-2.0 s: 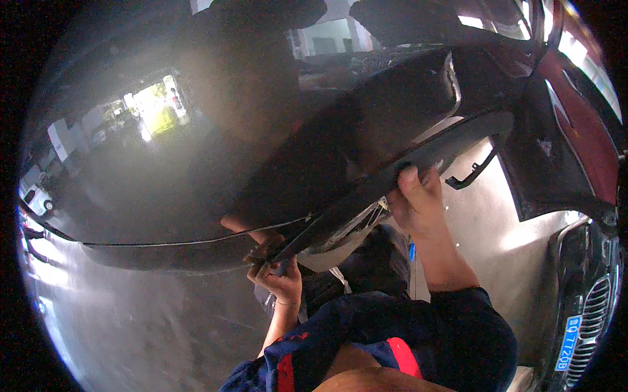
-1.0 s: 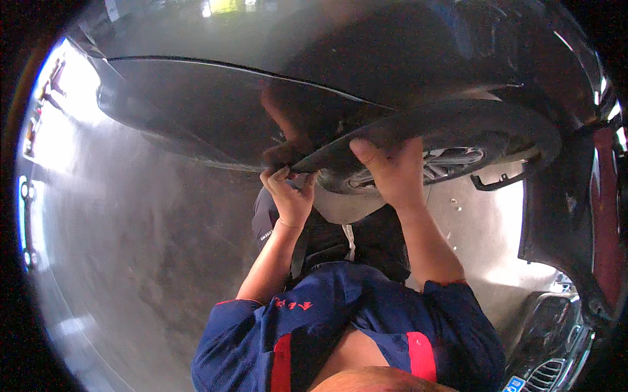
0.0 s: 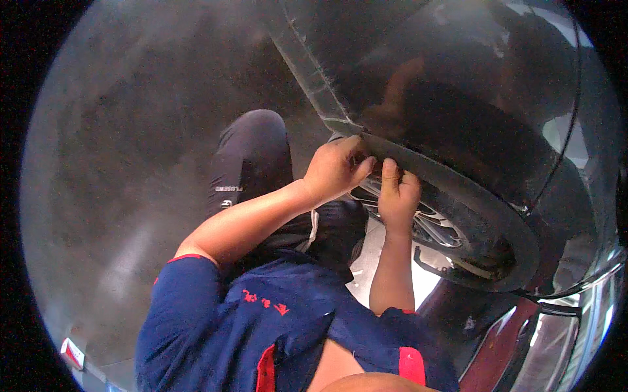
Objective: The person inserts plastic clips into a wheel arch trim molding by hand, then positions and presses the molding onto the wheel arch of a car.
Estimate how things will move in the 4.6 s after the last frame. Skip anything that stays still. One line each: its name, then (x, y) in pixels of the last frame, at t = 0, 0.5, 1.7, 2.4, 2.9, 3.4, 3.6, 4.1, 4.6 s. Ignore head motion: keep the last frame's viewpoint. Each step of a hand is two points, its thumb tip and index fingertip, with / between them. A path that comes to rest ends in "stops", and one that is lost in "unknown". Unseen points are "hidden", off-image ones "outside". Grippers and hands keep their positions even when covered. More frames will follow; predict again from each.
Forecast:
black curved wheel arch trim molding: (461, 188) (455, 187) (447, 177) (448, 180) (451, 184) (463, 203) (464, 214) (474, 215) (492, 230)
left hand: (370, 157)/(361, 151) (376, 153)/(368, 155) (366, 178)/(370, 150) (369, 194)/(374, 150) (374, 186)/(378, 153) (372, 192)/(377, 156) (368, 197)/(375, 158) (359, 198)/(367, 151) (369, 196)/(377, 164)
right hand: (388, 160)/(388, 160) (392, 161)/(389, 161) (402, 158)/(390, 164) (405, 165)/(405, 168) (407, 156)/(396, 157) (394, 163)/(400, 156) (394, 169)/(396, 161) (389, 175)/(391, 175) (468, 231)/(471, 220)

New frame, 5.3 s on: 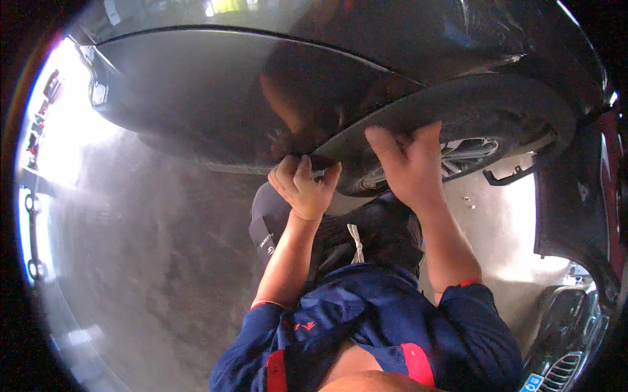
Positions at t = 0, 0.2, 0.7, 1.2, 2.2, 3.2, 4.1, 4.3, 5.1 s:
black curved wheel arch trim molding: (432, 101) (432, 102) (427, 87) (437, 102) (407, 123) (406, 80) (291, 18) outside outside
left hand: (336, 160)/(307, 156) (332, 160)/(305, 156) (357, 186)/(355, 183) (360, 187)/(361, 186) (335, 208)/(321, 203) (337, 180)/(330, 183) (309, 136)/(299, 149) (351, 138)/(333, 154) (367, 77)/(334, 125)
right hand: (372, 134)/(399, 102) (363, 133)/(394, 101) (359, 123)/(366, 113) (357, 123)/(370, 110) (314, 167)/(324, 149) (339, 127)/(353, 123) (295, 163)/(303, 151) (298, 157)/(308, 138) (318, 131)/(328, 76)

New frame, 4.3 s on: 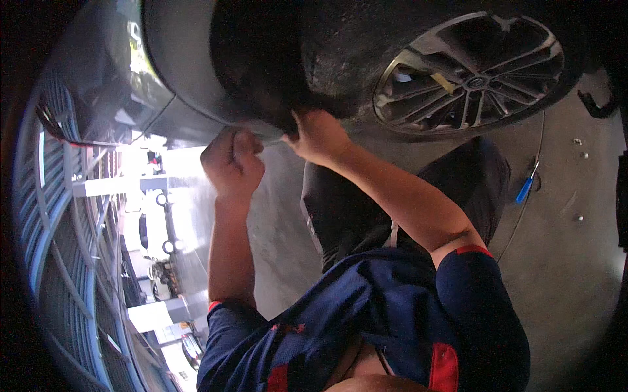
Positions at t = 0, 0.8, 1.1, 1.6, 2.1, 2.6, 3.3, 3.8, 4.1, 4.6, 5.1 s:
black curved wheel arch trim molding: (186, 49) (133, 6) outside hidden hidden hidden outside hidden hidden hidden hidden
left hand: (243, 131)/(255, 141) (203, 103)/(229, 129) (201, 83)/(224, 109) (228, 58)/(237, 87) (221, 38)/(235, 50) unknown
right hand: (281, 136)/(291, 115) (240, 130)/(237, 84) (254, 114)/(253, 53) unknown

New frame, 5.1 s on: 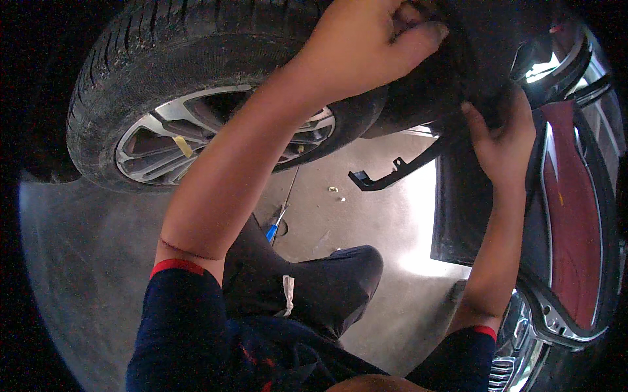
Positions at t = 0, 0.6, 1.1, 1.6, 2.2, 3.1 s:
black curved wheel arch trim molding: (486, 39) (483, 43) (479, 55) (485, 62) (497, 104) (451, 146)
left hand: (422, 18)/(417, 13) (427, 30)/(424, 22) (434, 30)/(434, 17) (441, 22)/(444, 1) (464, 66)/(457, 46) (460, 69)/(457, 60)
right hand: (470, 105)/(497, 83) (473, 106)/(503, 85) (480, 103)/(508, 79) (475, 106)/(504, 81) (484, 121)/(515, 93) (462, 107)/(509, 95)

